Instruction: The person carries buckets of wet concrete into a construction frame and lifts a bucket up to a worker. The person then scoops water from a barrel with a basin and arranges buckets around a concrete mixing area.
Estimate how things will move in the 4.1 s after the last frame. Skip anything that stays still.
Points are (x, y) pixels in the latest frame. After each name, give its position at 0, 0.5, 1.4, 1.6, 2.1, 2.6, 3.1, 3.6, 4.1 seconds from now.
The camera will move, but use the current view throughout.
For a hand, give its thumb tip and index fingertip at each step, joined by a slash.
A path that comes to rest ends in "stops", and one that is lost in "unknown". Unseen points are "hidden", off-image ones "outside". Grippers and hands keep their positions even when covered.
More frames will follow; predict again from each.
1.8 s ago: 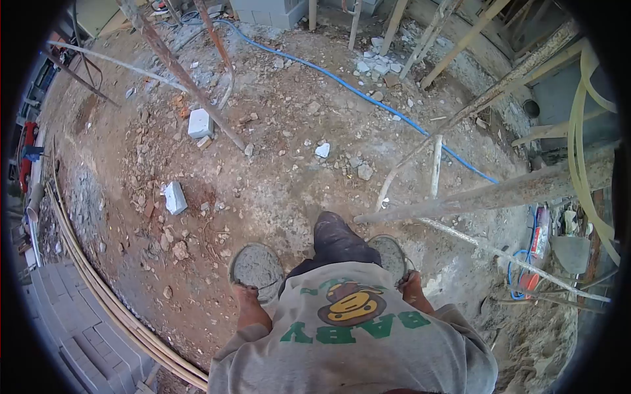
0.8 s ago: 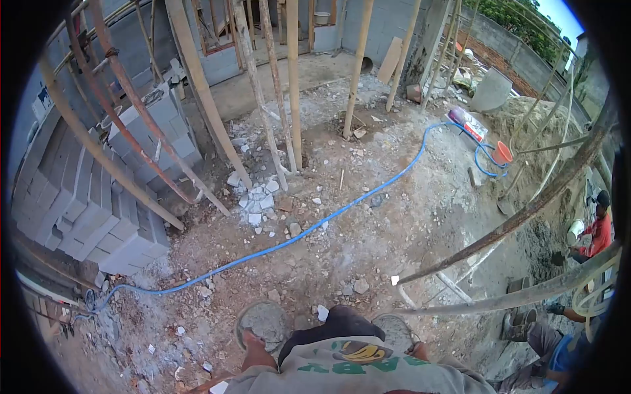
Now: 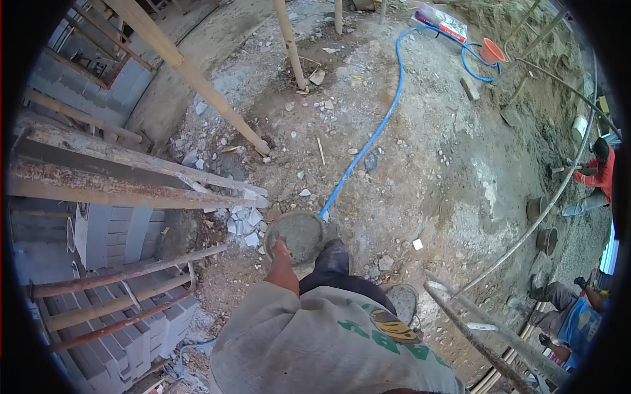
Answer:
grey bucket of wet concrete: (297, 237) (305, 155) (244, 74) (234, 77) (210, 77) (192, 62) (188, 45) (188, 33) (194, 29)
orange bucket of wet concrete with white handle grip: (401, 303) (391, 223) (352, 75) (332, 58) (285, 50) (263, 39) (243, 27) (230, 15) (222, 13)
left hand: (282, 237)/(284, 239) (287, 140)/(292, 144) (229, 65)/(233, 68) (219, 72)/(222, 74) (193, 73)/(194, 72) (179, 60)/(179, 59) (176, 44)/(176, 44) (179, 29)/(180, 29) (187, 24)/(188, 26)
right hand: (413, 327)/(414, 331) (408, 239)/(410, 243) (358, 68)/(358, 69) (338, 49)/(339, 50) (286, 37)/(287, 40) (257, 30)/(259, 30) (237, 20)/(236, 18) (228, 5)/(227, 6) (217, 5)/(221, 7)

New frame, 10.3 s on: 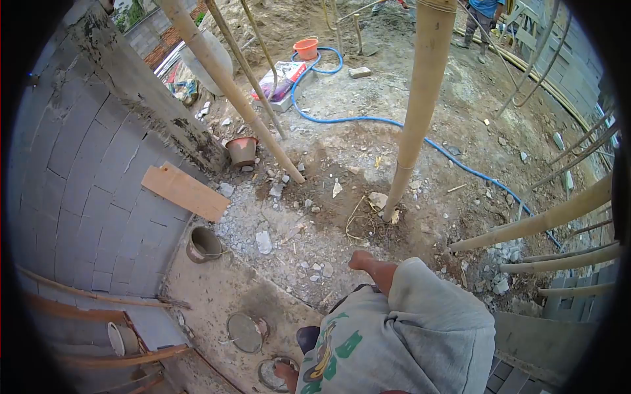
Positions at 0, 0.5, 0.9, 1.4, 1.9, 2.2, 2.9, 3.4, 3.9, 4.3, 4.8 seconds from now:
empty cement-coated bucket: (204, 245) (204, 245) (204, 245) (204, 245) (204, 245) (204, 245) (202, 240) (204, 221) (212, 201) (253, 193) (314, 157)
empty cement-coated bucket with reddish rim: (242, 152) (242, 152) (242, 152) (242, 152) (242, 152) (242, 152) (238, 153) (250, 166) (298, 215) (324, 220) (359, 171)
left hand: (277, 353)/(280, 352) (255, 339)/(257, 339) (222, 343)/(224, 344) (214, 299)/(218, 300) (194, 248)/(194, 253) (185, 230)/(181, 234) (193, 231)/(189, 233) (189, 219)/(188, 222) (200, 196)/(200, 201) (232, 190)/(231, 190) (284, 153)/(285, 155)
right hand: (353, 262)/(356, 262) (338, 265)/(345, 265) (275, 252)/(283, 251) (280, 203)/(283, 203) (252, 170)/(255, 173) (244, 163)/(244, 165) (228, 140)/(233, 141) (242, 158)/(248, 157) (288, 208)/(290, 211) (308, 226)/(310, 227) (338, 181)/(342, 181)

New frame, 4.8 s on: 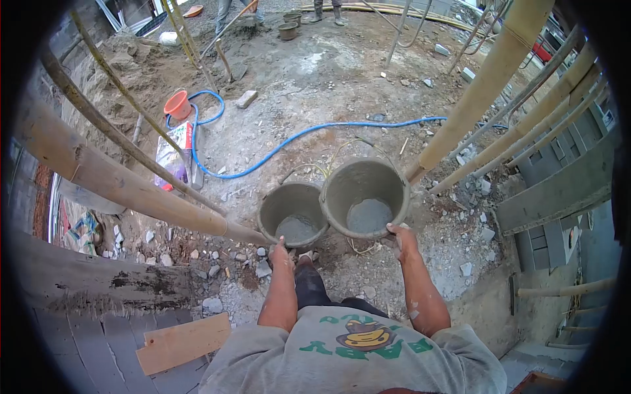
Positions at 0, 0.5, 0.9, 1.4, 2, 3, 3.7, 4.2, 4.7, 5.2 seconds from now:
empty cement-coated bucket: (293, 216) (284, 169) (277, 75) (269, 60) (269, 60) hidden hidden hidden hidden hidden
empty cement-coated bucket with reddish rim: (365, 199) (347, 155) (314, 55) (414, 86) stops
left hand: (282, 238)/(280, 238) (273, 168)/(271, 175) (267, 68)/(263, 74) (265, 214)/(262, 214) (323, 111)/(322, 117) (485, 326)/(484, 323) (496, 326)/(492, 325) (428, 250)/(425, 247) (438, 233)/(436, 231) (442, 301)/(440, 296)
right hand: (390, 226)/(389, 223) (357, 151)/(359, 152) (323, 63)/(326, 67) (380, 207)/(385, 217) (361, 156)/(366, 163) (367, 373)/(361, 372) (380, 383)/(368, 383) (411, 358)/(400, 359) (338, 320)/(333, 319) (334, 345)/(329, 340)

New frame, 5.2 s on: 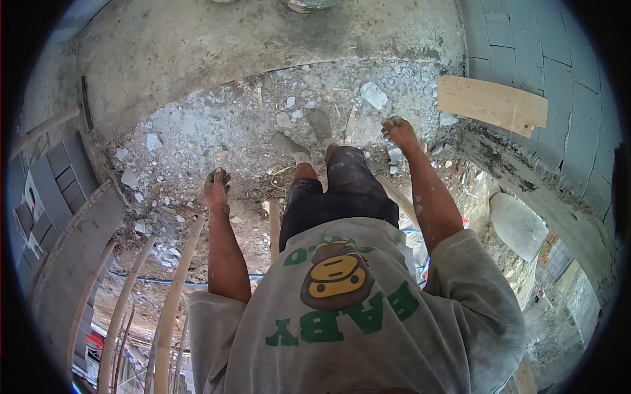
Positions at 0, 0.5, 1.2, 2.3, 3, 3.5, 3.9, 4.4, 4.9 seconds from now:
orange bucket of wet concrete with white handle grip: (310, 4) (310, 4) (310, 4) (310, 4) (310, 4) (310, 4) (310, 4) outside outside
left hand: (220, 169)/(221, 169) (238, 175)/(237, 177) (258, 154)/(255, 157) (229, 212)/(231, 207) (271, 244)/(275, 240) (238, 186)/(243, 185) (214, 33)/(219, 43) (167, 12)/(171, 19) outside
right hand: (384, 123)/(385, 127) (401, 114)/(403, 117) (404, 138)/(408, 142) (375, 104)/(379, 99) (368, 120)/(375, 113) (387, 14)/(386, 22) outside outside unknown

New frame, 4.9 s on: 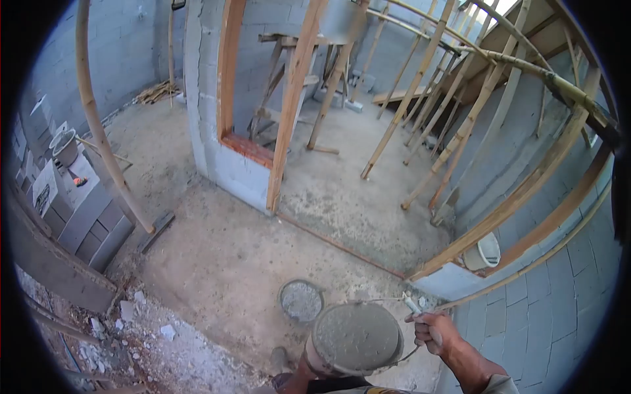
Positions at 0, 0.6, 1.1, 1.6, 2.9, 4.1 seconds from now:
grey bucket of wet concrete: (301, 301) (301, 301) (301, 301) (301, 301) (301, 299) (220, 73)
orange bucket of wet concrete with white handle grip: (355, 340) (347, 186) outside hidden hidden hidden
left hand: (306, 345)/(322, 342) (310, 206)/(350, 179) outside unknown
right hand: (418, 317)/(413, 322) (512, 2)/(509, 7) unknown

